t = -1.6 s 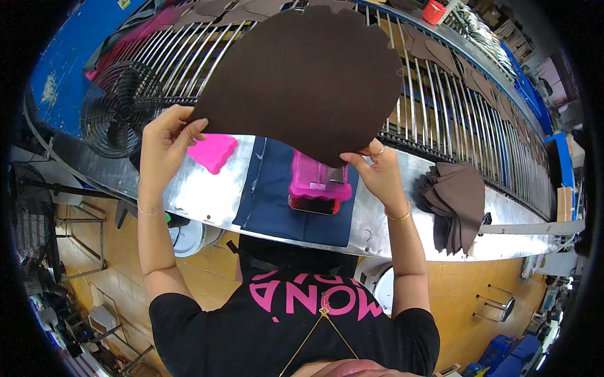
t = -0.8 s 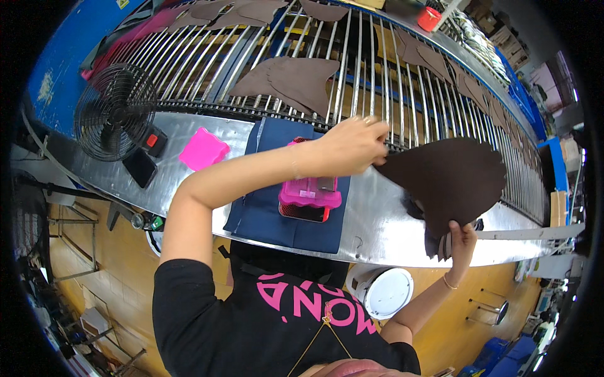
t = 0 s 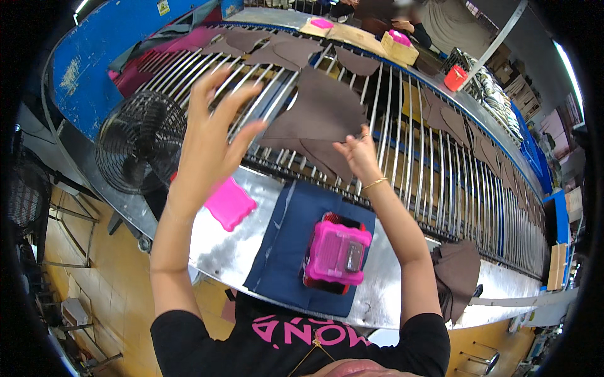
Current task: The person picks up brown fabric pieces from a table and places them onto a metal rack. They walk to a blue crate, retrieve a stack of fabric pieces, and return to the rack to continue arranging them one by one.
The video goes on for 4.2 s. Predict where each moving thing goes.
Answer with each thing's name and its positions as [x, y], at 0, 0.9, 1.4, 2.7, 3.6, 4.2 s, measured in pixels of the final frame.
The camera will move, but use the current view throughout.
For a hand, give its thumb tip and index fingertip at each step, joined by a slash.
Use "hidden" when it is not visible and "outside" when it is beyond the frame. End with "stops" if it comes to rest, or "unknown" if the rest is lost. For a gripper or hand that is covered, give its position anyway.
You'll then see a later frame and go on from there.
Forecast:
brown scalloped fabric piece: [319, 113] [290, 118] [290, 118] [290, 118] [290, 118] hidden
brown scalloped fabric piece: [459, 271] [459, 271] [461, 271] [354, 195] [459, 245] [316, 99]
left hand: [260, 122]/[257, 85] [277, 183]/[282, 150] [294, 206]/[306, 172] [257, 219]/[255, 214] [442, 224]/[461, 205] [296, 110]/[289, 104]
right hand: [350, 139]/[361, 124] [463, 286]/[472, 290] [466, 300]/[473, 295] [382, 252]/[380, 245] [499, 264]/[499, 255] [474, 286]/[479, 283]

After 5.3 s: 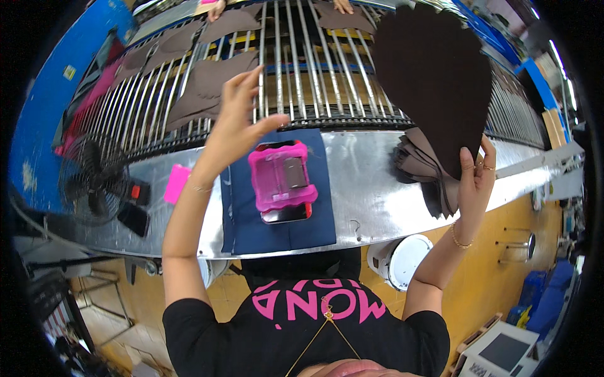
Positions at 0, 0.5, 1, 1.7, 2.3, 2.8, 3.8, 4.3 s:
brown scalloped fabric piece: [436, 80] [232, 86] [327, 125] [336, 67] [290, 106] stops
brown scalloped fabric piece: hidden [447, 154] [447, 154] [447, 154] [447, 154] [445, 150] [234, 108] [374, 147]
left hand: [281, 116]/[258, 69] [152, 159]/[150, 154] [234, 168]/[234, 164] [279, 97]/[272, 94] [235, 105]/[227, 105] [202, 128]/[199, 126] [160, 178]/[160, 175] [278, 168]/[276, 163]
right hand: [464, 149]/[473, 132] [299, 157]/[300, 134] [358, 173]/[365, 172] [384, 103]/[388, 95] [427, 139]/[437, 135] [456, 184]/[467, 184] [297, 157]/[296, 144] [385, 181]/[398, 187]

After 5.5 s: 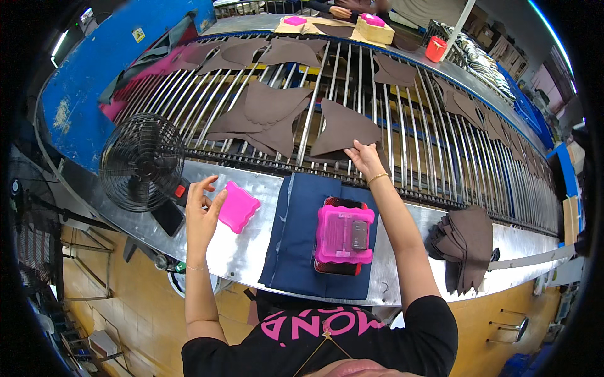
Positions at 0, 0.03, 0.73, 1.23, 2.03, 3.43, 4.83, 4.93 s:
brown scalloped fabric piece: [474, 238] [474, 238] [476, 232] [480, 224] [344, 147] [386, 137] [323, 107] [323, 107]
left hand: [224, 193]/[216, 177] [226, 192]/[218, 177] [279, 186]/[276, 165] [281, 196]/[280, 172] [236, 189]/[235, 184] [415, 99]/[427, 89] [270, 181]/[252, 153] [273, 179]/[265, 157]
right hand: [355, 138]/[361, 133] [357, 139]/[361, 136] [468, 259]/[479, 267] [485, 253]/[490, 251] [364, 219]/[370, 202] [408, 151]/[411, 142] [478, 259]/[483, 262] [475, 265]/[481, 271]

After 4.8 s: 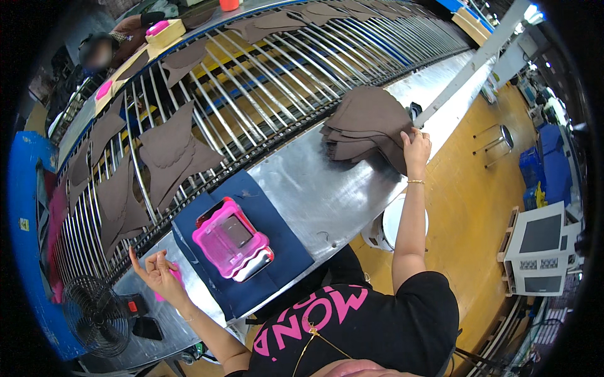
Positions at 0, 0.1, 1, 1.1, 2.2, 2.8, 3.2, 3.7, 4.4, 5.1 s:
brown scalloped fabric piece: [373, 113] [375, 114] [148, 187] [129, 213] [334, 118] [170, 148] [168, 153] [147, 177] stops
brown scalloped fabric piece: hidden hidden [371, 117] [371, 117] [371, 117] [371, 117] [371, 117] [374, 116] [267, 98] [164, 205]
left hand: [157, 253]/[132, 246] [155, 251]/[139, 240] [154, 238]/[145, 227] [131, 268]/[129, 265] [281, 158]/[271, 150] [159, 161]/[152, 164] [157, 169]/[152, 178] [147, 213]/[141, 210] [189, 205]/[169, 179] [146, 299]/[145, 298]
right hand: [401, 132]/[409, 129] [404, 138]/[416, 136] [266, 174]/[265, 153] [240, 209]/[236, 191] [402, 134]/[401, 126] [411, 131]/[417, 123] [402, 135]/[417, 130] [398, 132]/[417, 126] [347, 119]/[349, 101] [239, 222]/[234, 216]

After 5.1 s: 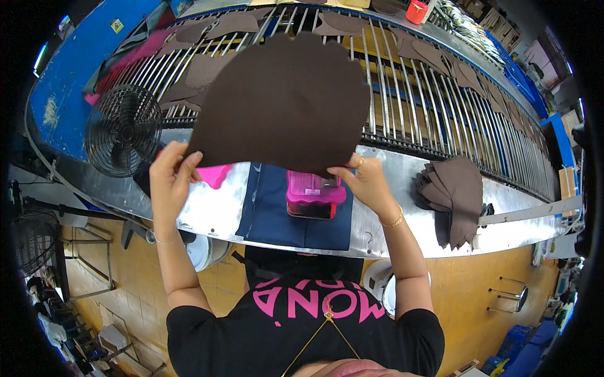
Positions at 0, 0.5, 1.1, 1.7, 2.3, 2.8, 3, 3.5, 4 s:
brown scalloped fabric piece: [285, 106] [417, 175] [386, 88] [364, 101] stops
brown scalloped fabric piece: [462, 188] [462, 188] [462, 188] [462, 188] [462, 185] [461, 187] [463, 190] [482, 139] [315, 76]
left hand: [200, 154]/[199, 153] [323, 176]/[322, 170] [265, 112]/[263, 92] [219, 139]/[217, 124] [251, 144]/[246, 127] [250, 148]/[245, 131] [256, 148]/[252, 130] [279, 135]/[272, 111] [215, 119]/[217, 112]
right hand: [334, 170]/[334, 162] [415, 214]/[420, 221] [419, 122]/[422, 114] [436, 142]/[447, 137] [462, 214]/[476, 224] [458, 223]/[473, 227] [464, 222]/[472, 227] [490, 186]/[497, 183] [354, 153]/[369, 134]

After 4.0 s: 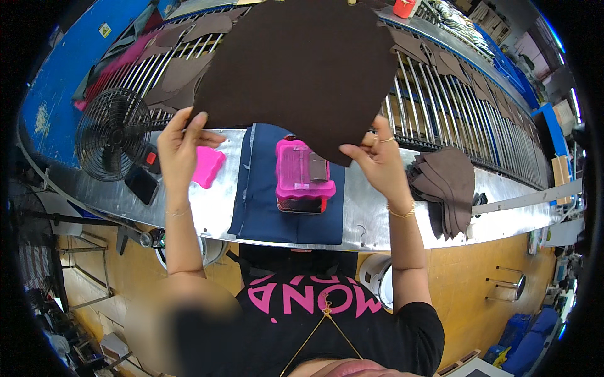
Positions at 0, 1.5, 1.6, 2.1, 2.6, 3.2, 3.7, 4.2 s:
brown scalloped fabric piece: [302, 71] [434, 81] [398, 61] [330, 79] [322, 83] stops
brown scalloped fabric piece: [453, 177] [453, 177] [453, 177] [453, 177] [453, 177] [459, 174] [342, 71] [272, 97]
left hand: [204, 117]/[206, 110] [352, 51]/[354, 41] [315, 43]/[316, 25] [190, 144]/[182, 128] [216, 135]/[209, 115] [236, 142]/[229, 116] [260, 119]/[248, 91] [186, 143]/[187, 140]
right hand: [343, 146]/[358, 127] [461, 126]/[473, 119] [428, 101]/[439, 96] [347, 92]/[359, 92] [451, 174]/[459, 179] [469, 202]/[475, 194] [406, 134]/[408, 115] [319, 161]/[327, 152]

